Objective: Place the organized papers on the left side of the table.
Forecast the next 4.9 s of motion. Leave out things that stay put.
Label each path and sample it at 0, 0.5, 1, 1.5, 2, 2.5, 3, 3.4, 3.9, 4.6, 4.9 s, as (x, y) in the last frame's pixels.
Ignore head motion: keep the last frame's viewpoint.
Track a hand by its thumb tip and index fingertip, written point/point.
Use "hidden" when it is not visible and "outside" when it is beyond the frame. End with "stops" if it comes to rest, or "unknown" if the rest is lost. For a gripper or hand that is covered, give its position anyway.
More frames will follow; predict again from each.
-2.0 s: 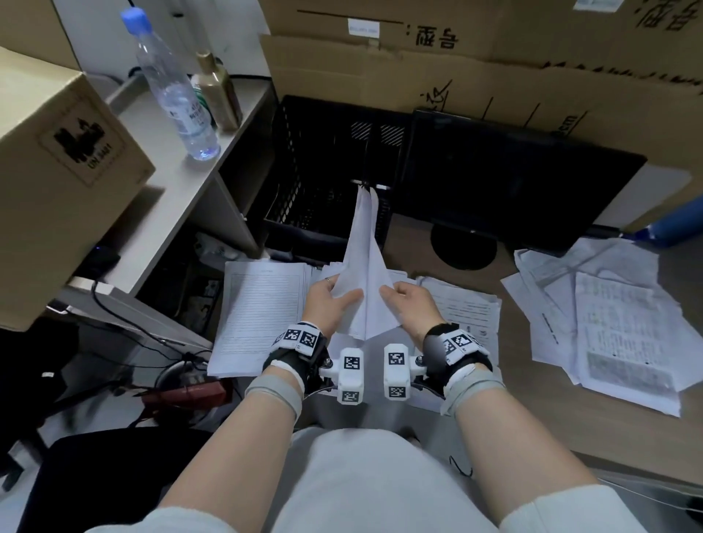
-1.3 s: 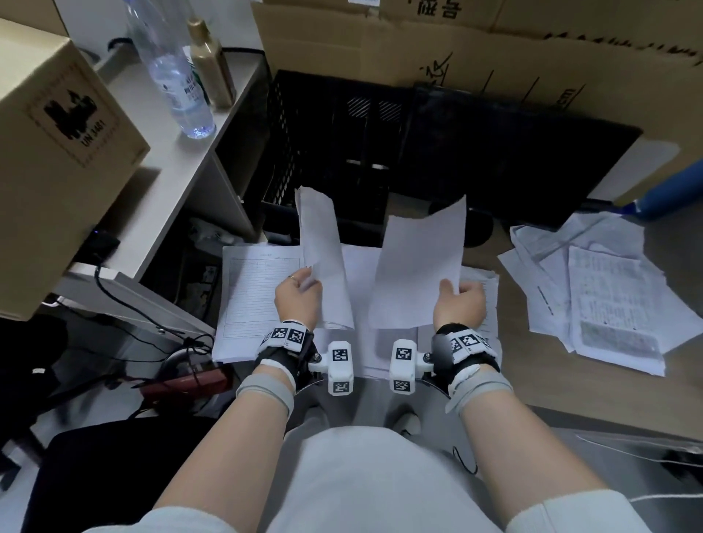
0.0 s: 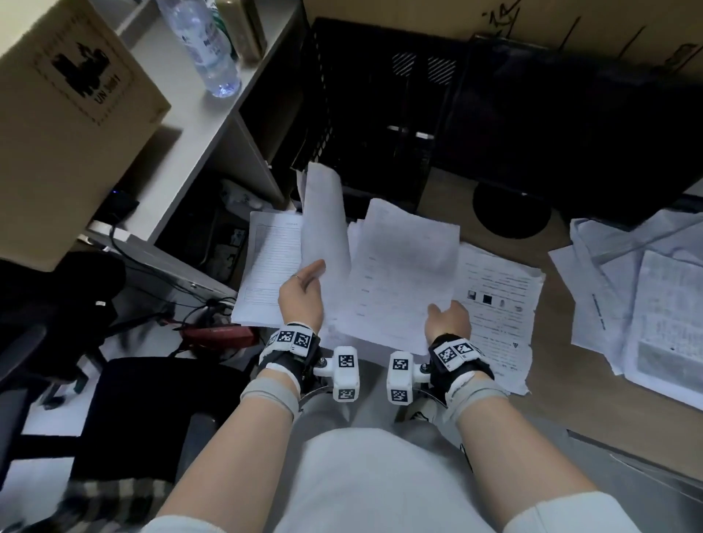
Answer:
white sheet with faint print: (401, 275) (314, 277) (314, 266) (281, 270) stops
blank white sheet: hidden hidden hidden hidden (441, 252) (458, 259) (434, 244) (411, 258) (386, 271) (428, 273) (428, 273)
thin bunch of printed forms: (325, 236) (219, 208) (223, 207) (290, 209) (410, 247) (412, 247) (382, 218) (325, 215) (331, 233) (395, 247) (459, 279)
left hand: (313, 286)/(323, 264) (221, 266)/(231, 245) (224, 257)/(238, 240) (308, 246)/(296, 214) (403, 284)/(391, 250) (388, 280)/(393, 267) (355, 258)/(360, 246) (312, 262)/(316, 256) (306, 278)/(313, 275) (374, 269)/(385, 285) (400, 295)/(404, 297)
right hand: (438, 306)/(451, 305) (331, 287)/(344, 284) (295, 270)/(326, 266) (315, 234)/(326, 233) (427, 280)/(420, 289) (449, 274)/(440, 279) (445, 275)/(446, 280) (446, 302)/(459, 302) (414, 323)/(426, 314) (412, 272)/(420, 270) (458, 293)/(455, 291)

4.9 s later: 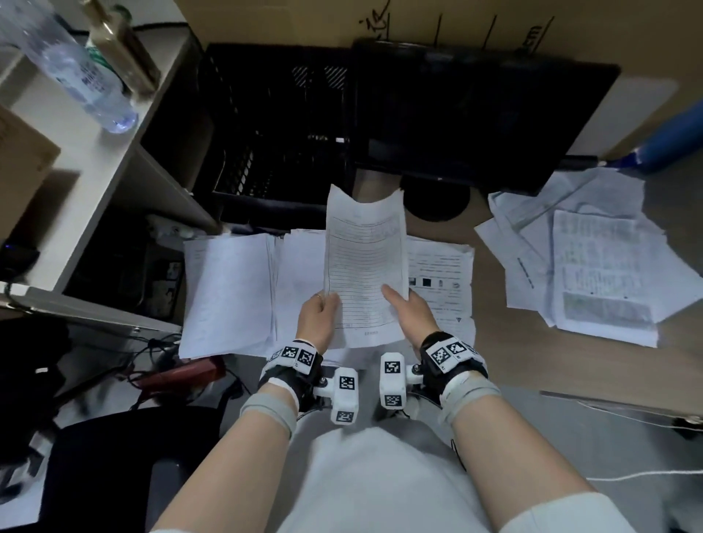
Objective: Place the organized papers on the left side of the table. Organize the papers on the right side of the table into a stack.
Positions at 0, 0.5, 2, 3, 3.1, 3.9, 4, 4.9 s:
thin bunch of printed forms: (366, 267) (387, 261) (348, 290) (242, 293) (244, 292) (226, 298) stops
pile of papers with highlighted top page: (591, 262) (591, 262) (591, 262) (591, 262) (591, 262) (591, 262) (591, 262) (555, 281)
left hand: (333, 294)/(339, 295) (385, 258)/(390, 281) (324, 315)/(336, 303) (177, 324)/(180, 309) (191, 310)/(193, 295) (486, 296)/(495, 287) (512, 296)/(514, 288) (580, 269)/(544, 270)
right hand: (381, 280)/(384, 280) (393, 288)/(402, 264) (387, 281)/(384, 300) (234, 305)/(241, 314) (241, 301)/(249, 311) (553, 326)/(544, 319) (576, 325)/(568, 318) (641, 283)/(667, 291)

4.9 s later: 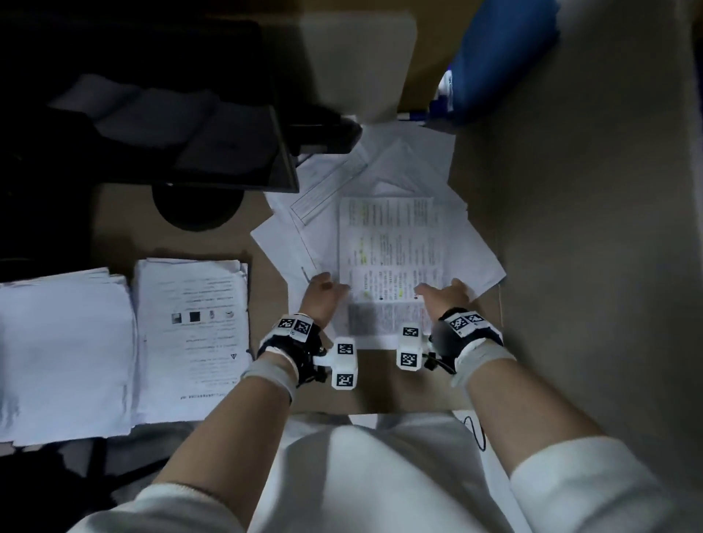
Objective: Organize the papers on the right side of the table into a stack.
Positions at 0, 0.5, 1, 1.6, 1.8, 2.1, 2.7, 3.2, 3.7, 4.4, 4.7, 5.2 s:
pile of papers with highlighted top page: (387, 258) (375, 256) (415, 237) (393, 238) (396, 242) (396, 244) (364, 252) (355, 266) (374, 274) (380, 282) (380, 278) (383, 287)
left hand: (350, 286)/(331, 278) (359, 297)/(354, 292) (351, 245)/(347, 254) (313, 277)/(299, 279) (329, 261)/(310, 253) (341, 281)/(339, 279) (352, 273)/(340, 275) (339, 273)/(330, 278) (353, 272)/(337, 277) (355, 307)/(350, 298) (356, 308)/(340, 294) (353, 310)/(347, 314)
right hand: (421, 288)/(457, 284) (413, 287)/(414, 282) (451, 270)/(456, 270) (421, 273)/(429, 278) (407, 271)/(431, 285) (427, 276)/(439, 269) (406, 254)/(419, 242) (404, 260)/(409, 258) (405, 257)/(432, 244) (421, 290)/(417, 283) (427, 293)/(427, 291) (429, 293)/(427, 294)

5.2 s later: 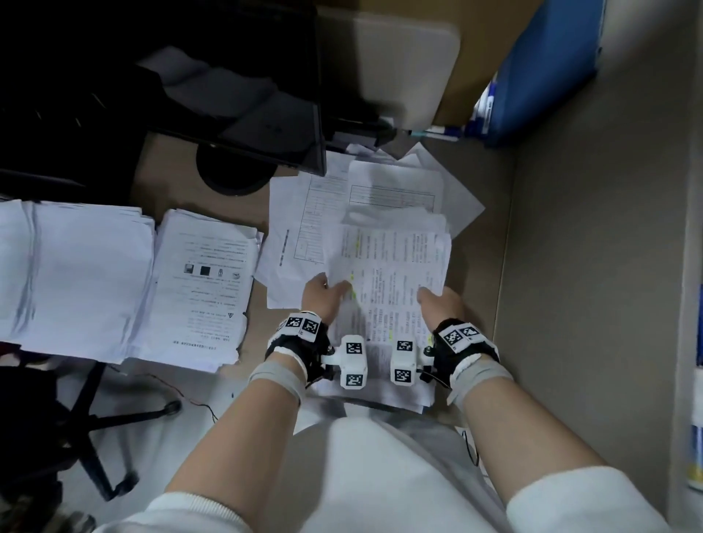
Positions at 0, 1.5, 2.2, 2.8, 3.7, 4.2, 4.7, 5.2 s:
pile of papers with highlighted top page: (387, 291) (346, 227) (401, 228) (389, 211) (415, 238) (410, 227) (406, 167) (403, 175)
left hand: (349, 293)/(342, 297) (310, 236)/(294, 229) (350, 243)/(339, 228) (336, 229)/(305, 202) (362, 254)/(347, 254) (368, 254)/(359, 250) (369, 205)/(357, 200) (364, 180)/(348, 180)
right hand: (425, 293)/(423, 295) (357, 245)/(392, 250) (410, 264)/(418, 283) (396, 234)/(409, 252) (432, 248)/(452, 271) (420, 245)/(444, 256) (436, 214)/(439, 205) (432, 211)/(444, 203)

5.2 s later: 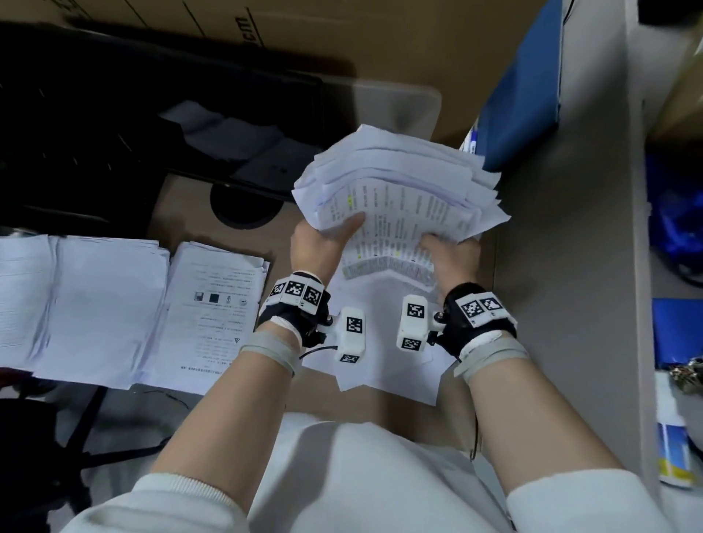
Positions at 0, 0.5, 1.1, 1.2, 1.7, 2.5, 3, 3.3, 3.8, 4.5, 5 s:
pile of papers with highlighted top page: (395, 209) (399, 212) (396, 209) (389, 228) (387, 238) (381, 249) (358, 297) (362, 344) (370, 310) (364, 289) (374, 336)
left hand: (362, 213)/(348, 214) (374, 218)/(343, 203) (362, 193)/(339, 188) (355, 193)/(328, 192) (324, 192)/(324, 189) (359, 257)/(343, 256) (343, 290)/(335, 306) (340, 349)/(337, 365) (339, 296)/(335, 299) (339, 284)/(335, 286) (347, 343)/(325, 337)
right hand: (423, 239)/(433, 232) (424, 233)/(437, 216) (430, 221)/(437, 215) (421, 235)/(427, 226) (417, 250)/(425, 240) (399, 264)/(405, 262) (389, 284)/(387, 283) (390, 319)/(394, 320) (406, 300)/(402, 306) (388, 284)/(393, 282) (395, 314)/(395, 311)

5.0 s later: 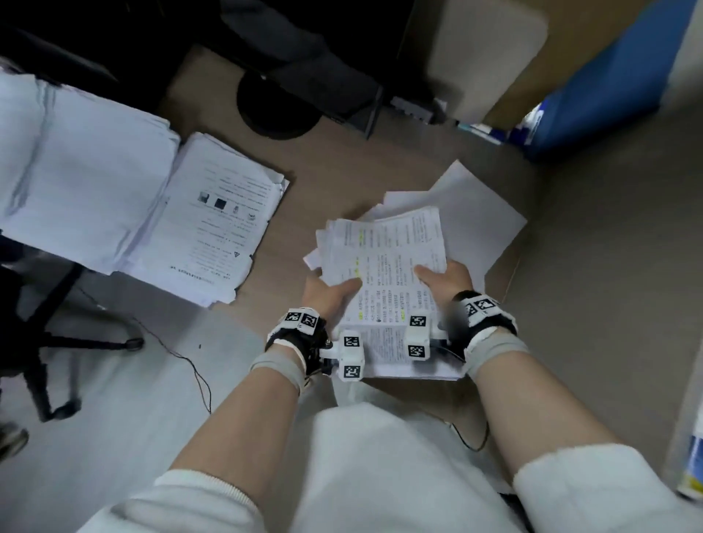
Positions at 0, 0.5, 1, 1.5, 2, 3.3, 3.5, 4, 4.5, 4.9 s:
pile of papers with highlighted top page: (387, 286) (373, 293) (372, 281) (345, 265) (342, 264) (372, 267) (368, 265) (400, 246) stops
left hand: (357, 285)/(333, 275) (354, 304)/(340, 299) (349, 283)/(345, 280) (318, 247)/(313, 251) (310, 237)/(309, 241) (355, 257)/(324, 242) (344, 258)/(318, 242) (363, 225)/(348, 225) (379, 227)/(353, 217) (385, 218)/(362, 221)
right hand: (415, 268)/(416, 266) (393, 295)/(414, 278) (398, 279)/(420, 271) (365, 261)/(384, 266) (361, 261)/(389, 258) (394, 262)/(419, 272) (387, 260)/(404, 276) (414, 250)/(426, 263) (413, 259)/(445, 280) (410, 251)/(426, 274)

